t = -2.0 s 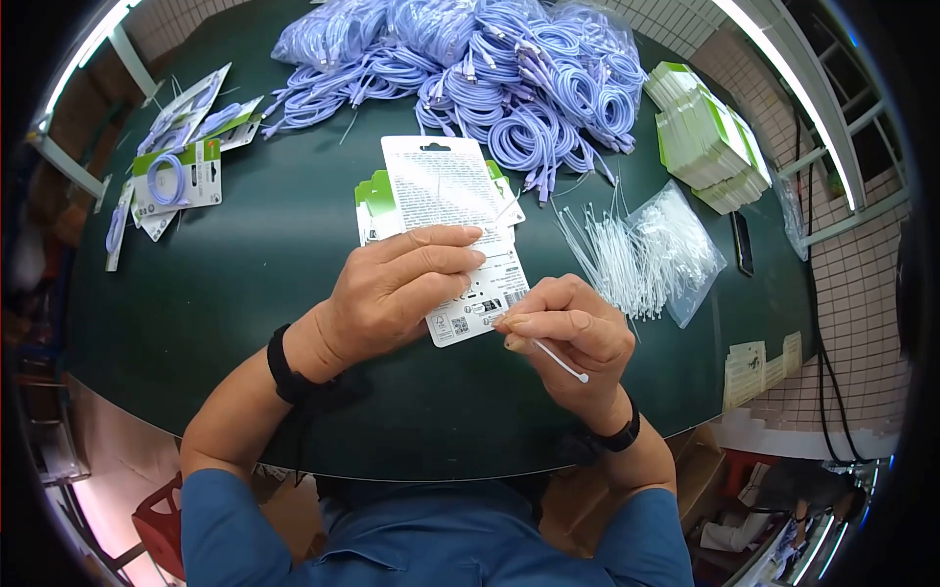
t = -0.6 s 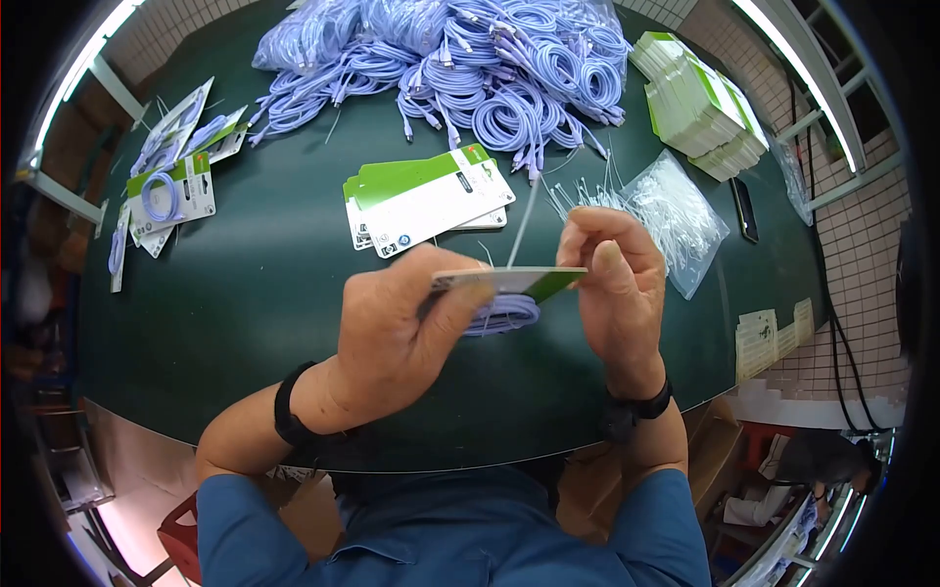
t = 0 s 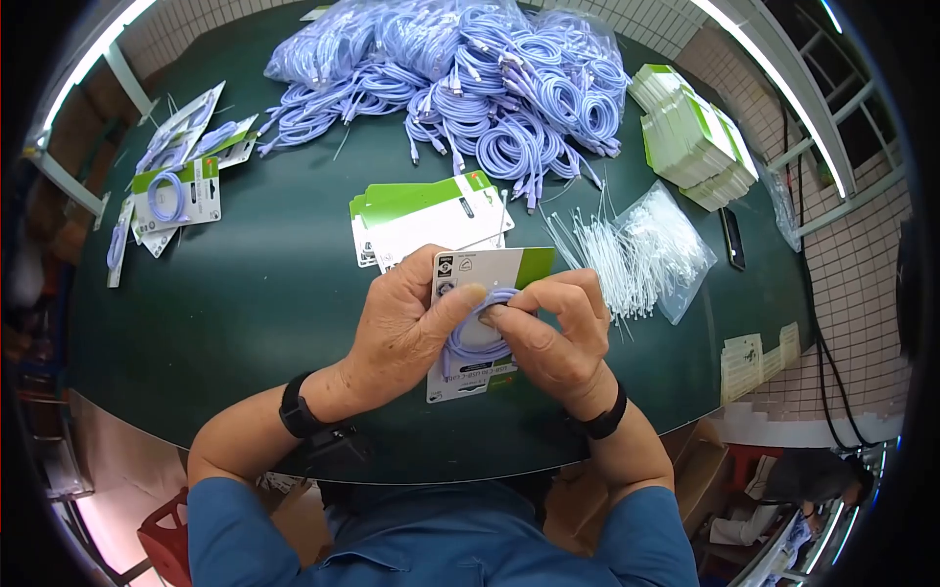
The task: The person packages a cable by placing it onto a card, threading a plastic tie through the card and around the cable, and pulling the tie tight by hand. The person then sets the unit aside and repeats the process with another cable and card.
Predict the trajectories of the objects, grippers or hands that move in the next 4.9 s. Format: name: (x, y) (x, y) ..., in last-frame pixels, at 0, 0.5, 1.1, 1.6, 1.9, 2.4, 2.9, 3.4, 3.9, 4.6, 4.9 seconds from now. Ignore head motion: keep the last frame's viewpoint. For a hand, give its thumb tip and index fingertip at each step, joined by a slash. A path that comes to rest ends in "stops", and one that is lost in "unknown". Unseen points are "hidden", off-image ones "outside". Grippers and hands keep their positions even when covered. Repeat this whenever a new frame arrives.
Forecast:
green and white packaging card: (485, 323) (482, 303) (472, 293) (475, 305) (474, 309) (483, 325) (482, 322) (480, 319) (480, 320) stops
coiled lavender cable: (479, 324) (490, 305) (480, 293) (480, 302) (478, 304) (484, 321) (482, 320) (482, 318) (481, 318) (480, 322) (485, 328)
white plastic zip tie: (483, 313) (491, 312) (482, 312) (492, 348) (486, 347) (515, 283) (503, 290) (495, 299) stops
left hand: (475, 289)/(480, 273) (476, 294)/(479, 252) (463, 279)/(467, 238) (465, 284)/(471, 249) (466, 285)/(473, 255) (482, 298)/(486, 266) (478, 300)/(484, 268) (478, 299)/(482, 266) (476, 299)/(481, 265) (481, 305)/(485, 271) (487, 307)/(489, 274)
right hand: (501, 311)/(496, 314) (498, 331)/(503, 325) (477, 360)/(497, 363) (480, 337)/(493, 336) (479, 332)/(485, 329) (507, 296)/(517, 289) (514, 317)/(501, 300) (508, 315)/(503, 311) (505, 313)/(498, 310) (505, 308)/(500, 299) (508, 298)/(509, 293)

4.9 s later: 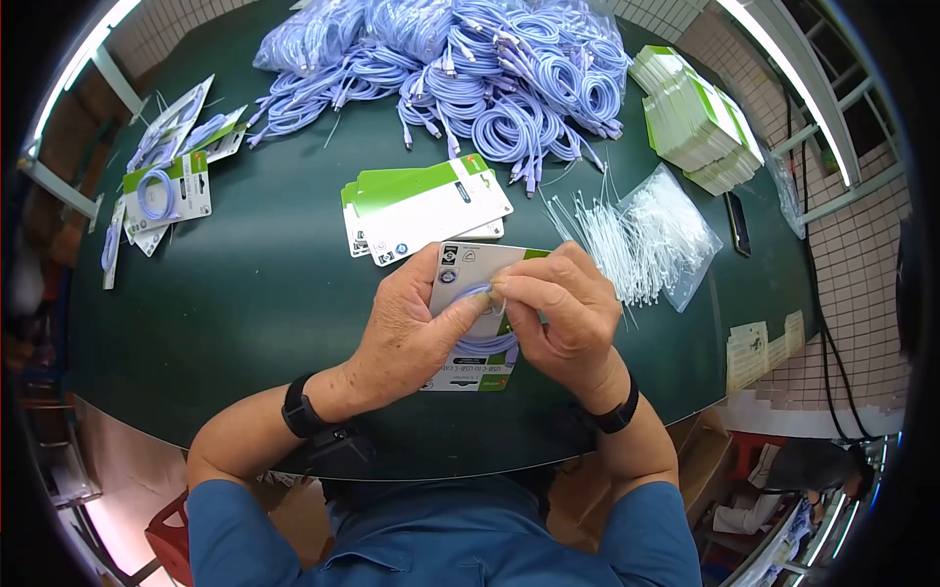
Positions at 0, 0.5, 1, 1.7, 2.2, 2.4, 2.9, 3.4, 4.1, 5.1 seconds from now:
green and white packaging card: (479, 318) (472, 315) (482, 340) (461, 338) (448, 318) (449, 297) (464, 286) (465, 290) (474, 270) (178, 121)
coiled lavender cable: (482, 320) (479, 318) (488, 346) (473, 345) (457, 320) (454, 290) (468, 270) (468, 274) (484, 257) (155, 130)
white plastic zip tie: (492, 292) (492, 293) (517, 329) (508, 323) (485, 290) (470, 255) (492, 237) (501, 242) (510, 225) hidden
left hand: (483, 297)/(486, 262) (483, 293)/(485, 257) (495, 338)/(505, 294) (497, 337)/(499, 292) (486, 294)/(472, 251) (465, 254)/(457, 222) (492, 330)/(508, 296) (501, 331)/(509, 310) (468, 266)/(471, 253) (148, 145)/(157, 141)
right hand: (506, 287)/(507, 283) (509, 285)/(507, 273) (523, 285)/(507, 286) (513, 261)/(533, 264) (537, 240)/(539, 240) (503, 270)/(479, 257) (529, 250)/(496, 236) (528, 256)/(500, 240) (542, 245)/(525, 233) (488, 287)/(474, 277)

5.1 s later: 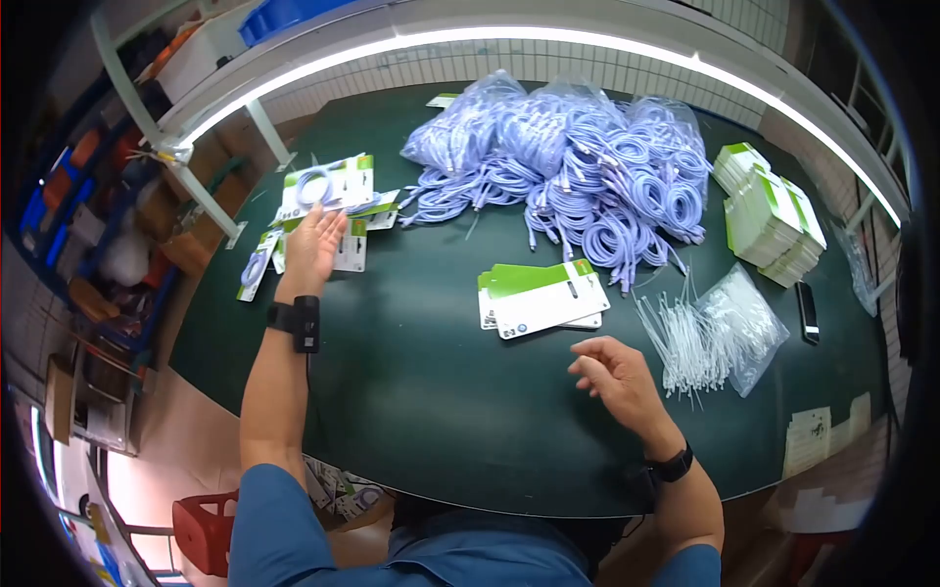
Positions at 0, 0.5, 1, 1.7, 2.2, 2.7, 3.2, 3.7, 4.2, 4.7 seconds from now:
coiled lavender cable: (313, 188) (335, 183) stops
coiled lavender cable: (608, 242) (608, 242) (630, 238) (647, 272) (604, 325) (609, 320) (586, 335) (576, 347) (572, 355) (562, 381)
left hand: (318, 201)/(324, 200) (553, 259)/(554, 253) (625, 240)/(623, 237) (632, 269)/(634, 258) (587, 362)/(625, 333) (592, 376)/(616, 366) (578, 332)/(570, 283) (568, 335)/(580, 308) (569, 336)/(581, 324) (577, 376)/(588, 366)
right hand: (582, 360)/(573, 353) (587, 358)/(582, 352) (586, 362)/(579, 359) (633, 336)/(608, 326) (625, 345)/(592, 347) (641, 328)/(619, 308) (621, 334)/(611, 304) (593, 350)/(596, 314) (594, 347)/(584, 337) (582, 375)/(575, 401)

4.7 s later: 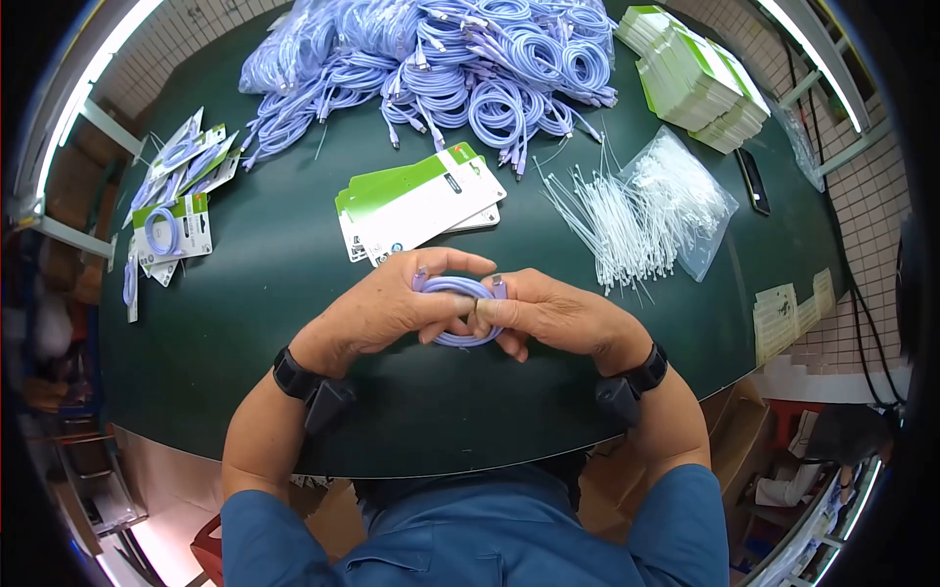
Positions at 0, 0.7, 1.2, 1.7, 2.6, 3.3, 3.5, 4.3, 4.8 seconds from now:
coiled lavender cable: (460, 311) (459, 316) (476, 233) (475, 248) (477, 258) (471, 246) (408, 213) (491, 240) (509, 216)
left hand: (473, 305)/(491, 283) (477, 335)/(485, 273) (516, 332)/(525, 238) (495, 307)/(511, 252) (479, 327)/(494, 312) (461, 299)/(477, 289) (431, 276)/(438, 262) (479, 303)/(489, 297) (443, 239)/(429, 172)
right hand: (481, 301)/(483, 334) (478, 315)/(484, 336) (516, 233)/(488, 269) (507, 255)/(512, 211) (496, 317)/(478, 280) (516, 295)/(522, 268) (528, 312)/(537, 271) (513, 305)/(513, 289) (518, 275)/(522, 258)

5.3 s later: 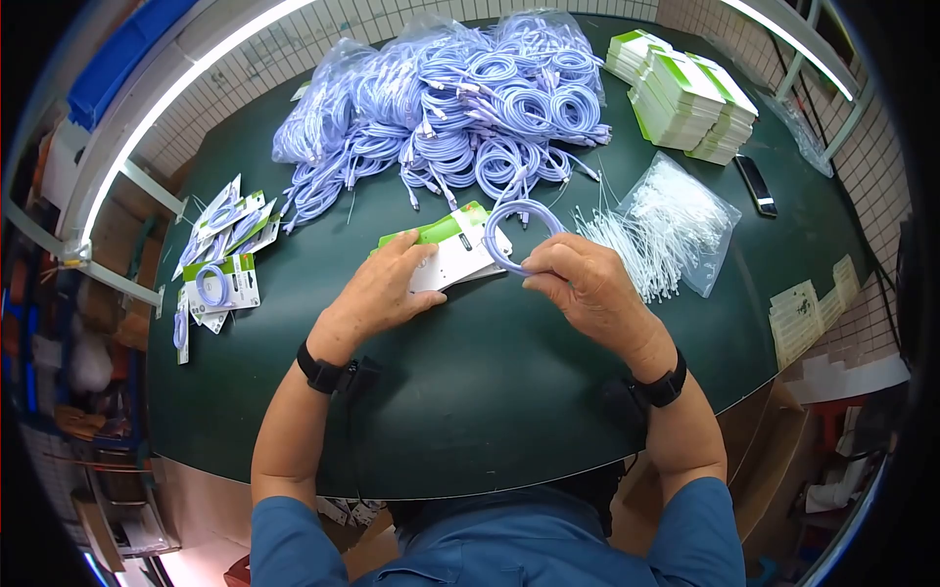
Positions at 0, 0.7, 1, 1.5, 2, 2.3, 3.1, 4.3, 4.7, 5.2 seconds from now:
coiled lavender cable: (524, 238) (522, 241) (489, 275) (479, 282) (474, 309) (486, 290) (462, 307) (467, 306) (459, 299) (429, 281)
green and white packaging card: (445, 252) (482, 321) (472, 330) (459, 344) (472, 325) (492, 302) (459, 316) (466, 322) (457, 308) (439, 288)
left hand: (436, 300)/(429, 248) (451, 332)/(458, 321) (459, 343)/(463, 328) (444, 346)/(473, 354) (459, 352)/(475, 332) (484, 337)/(497, 314) (458, 311)/(462, 302) (454, 301)/(473, 299) (454, 303)/(452, 293) (425, 285)/(427, 269)
right hand: (531, 284)/(533, 268) (529, 288)/(534, 270) (494, 314)/(494, 300) (486, 324)/(491, 309) (496, 360)/(493, 345) (504, 340)/(500, 323) (482, 356)/(468, 336) (480, 352)/(467, 331) (471, 346)/(465, 323) (579, 254)/(587, 251)

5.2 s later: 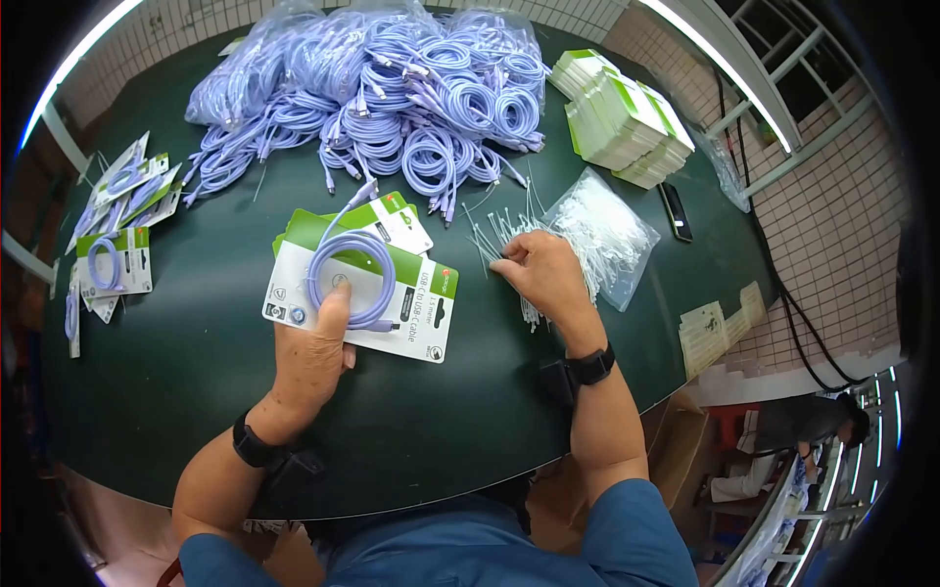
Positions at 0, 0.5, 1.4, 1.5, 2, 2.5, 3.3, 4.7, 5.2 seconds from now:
coiled lavender cable: (351, 279) (359, 284) (370, 297) (371, 296) (370, 302) (387, 328) (509, 450) (538, 484) (546, 475)
green and white packaging card: (361, 288) (370, 294) (386, 303) (387, 303) (385, 305) (395, 332) (458, 441) (452, 457) (455, 454)
white plastic zip tie: hidden hidden hidden hidden (523, 242) (559, 207) (483, 300) (475, 383) (460, 406)
left hand: (347, 284)/(348, 264) (351, 288)/(346, 269) (365, 305)/(362, 282) (367, 307)/(365, 282) (362, 311)/(359, 287) (381, 343)/(374, 303) (425, 440)/(466, 425) (425, 450)/(461, 433) (435, 441)/(465, 425)
right hand: (504, 260)/(511, 258) (504, 262)/(515, 262) (512, 266)/(516, 266) (513, 265)/(516, 264) (520, 253)/(522, 250) (555, 217)/(557, 207) (481, 293)/(468, 285) (451, 404)/(447, 394) (454, 424)/(444, 412)

